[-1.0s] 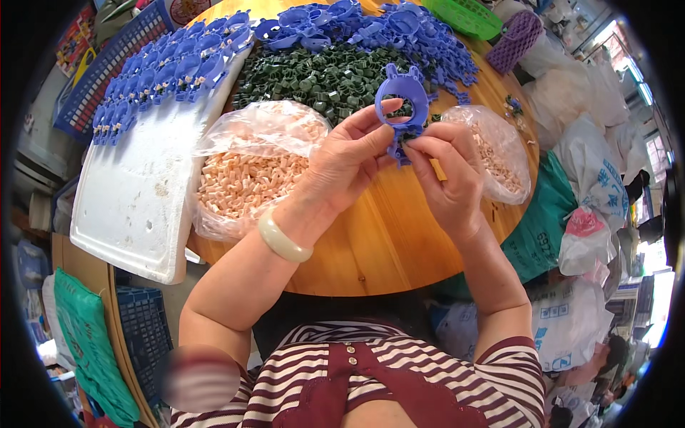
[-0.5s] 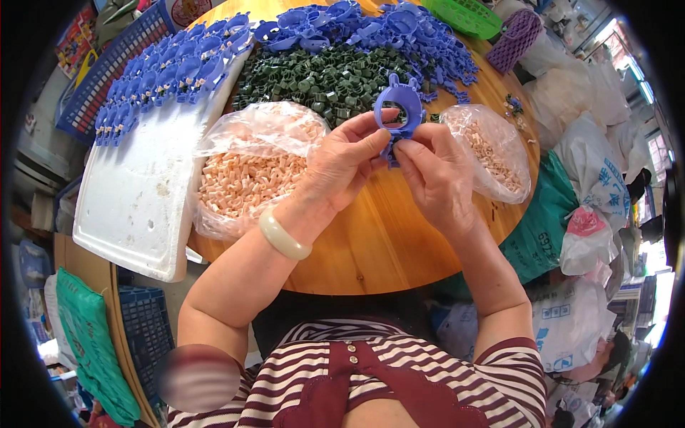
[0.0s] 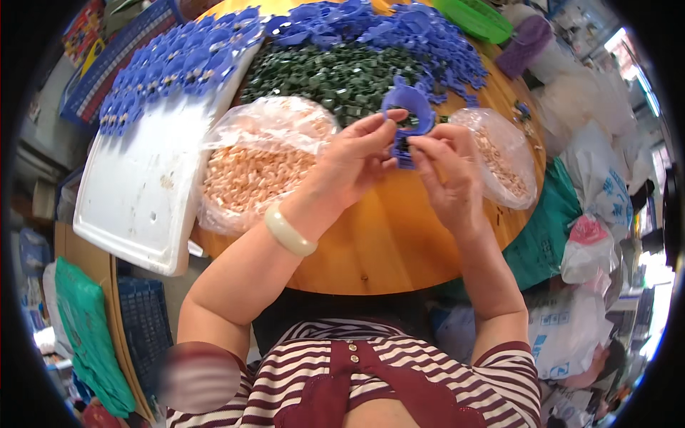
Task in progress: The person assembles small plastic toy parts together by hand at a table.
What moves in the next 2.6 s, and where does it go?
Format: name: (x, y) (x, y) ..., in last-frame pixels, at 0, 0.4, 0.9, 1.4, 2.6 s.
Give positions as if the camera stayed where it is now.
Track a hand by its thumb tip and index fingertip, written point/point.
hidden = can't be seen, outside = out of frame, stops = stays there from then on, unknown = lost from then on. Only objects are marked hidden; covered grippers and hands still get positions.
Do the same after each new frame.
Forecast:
blue plastic toy frame with ring and ears: (408, 120) (411, 115) (427, 126) (424, 128) (428, 133)
small peach plastic piece: hidden hidden hidden (421, 132) (423, 159)
left hand: (389, 118)/(407, 114) (408, 133)/(420, 131) (398, 135)/(411, 128) (408, 132)/(426, 126) (423, 169)/(424, 114)
right hand: (420, 152)/(420, 139) (339, 162)/(327, 153) (304, 161)/(300, 157) (444, 130)/(434, 124) (436, 167)/(437, 158)

